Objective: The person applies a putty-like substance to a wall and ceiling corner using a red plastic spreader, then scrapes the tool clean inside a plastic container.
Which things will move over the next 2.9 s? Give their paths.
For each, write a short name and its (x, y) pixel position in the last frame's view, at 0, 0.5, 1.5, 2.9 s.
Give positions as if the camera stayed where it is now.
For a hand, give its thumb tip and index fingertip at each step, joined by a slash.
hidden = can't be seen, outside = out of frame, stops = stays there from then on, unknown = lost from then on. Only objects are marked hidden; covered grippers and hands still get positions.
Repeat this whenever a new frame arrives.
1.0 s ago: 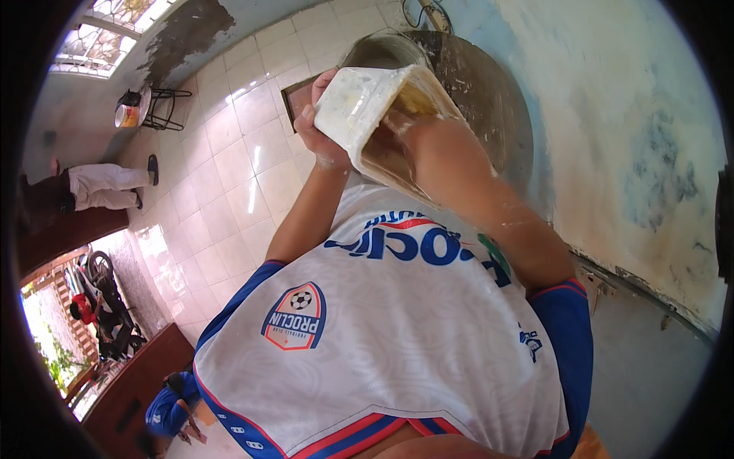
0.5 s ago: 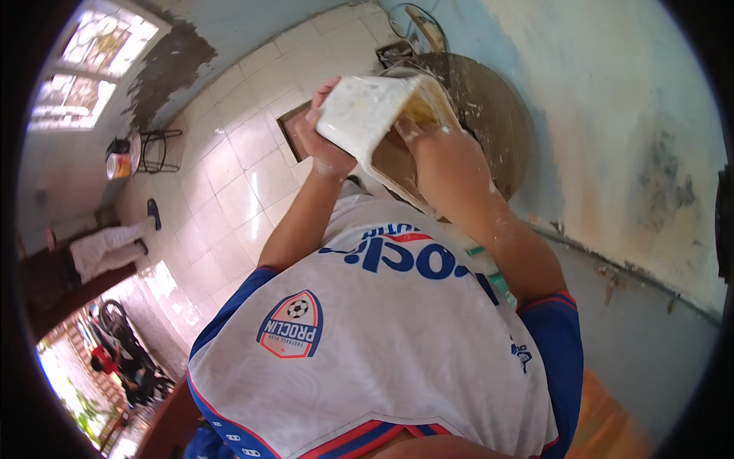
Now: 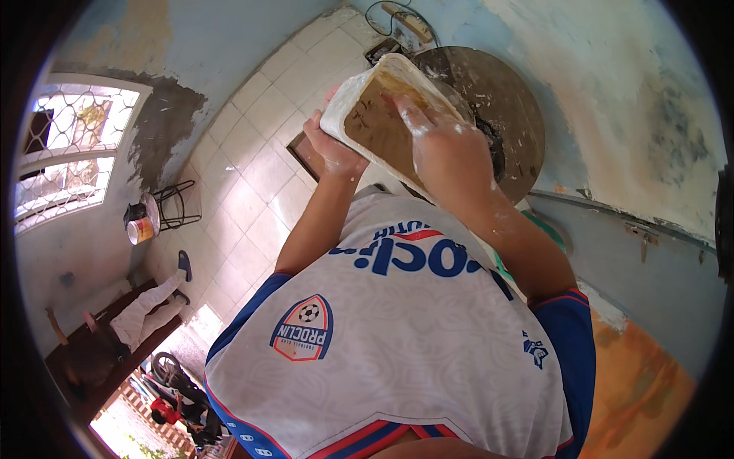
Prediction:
white plastic container: (392, 124) (385, 111) (396, 121) (426, 134)
yellow sponge: (400, 92) (388, 71) (419, 92) (431, 96)
left hand: (316, 111)/(346, 86) (311, 95)/(346, 75) (315, 99)/(348, 77) (347, 100)/(387, 79)
right hand: (422, 137)/(398, 106) (413, 115)/(394, 75) (423, 129)/(406, 88) (466, 134)/(452, 88)

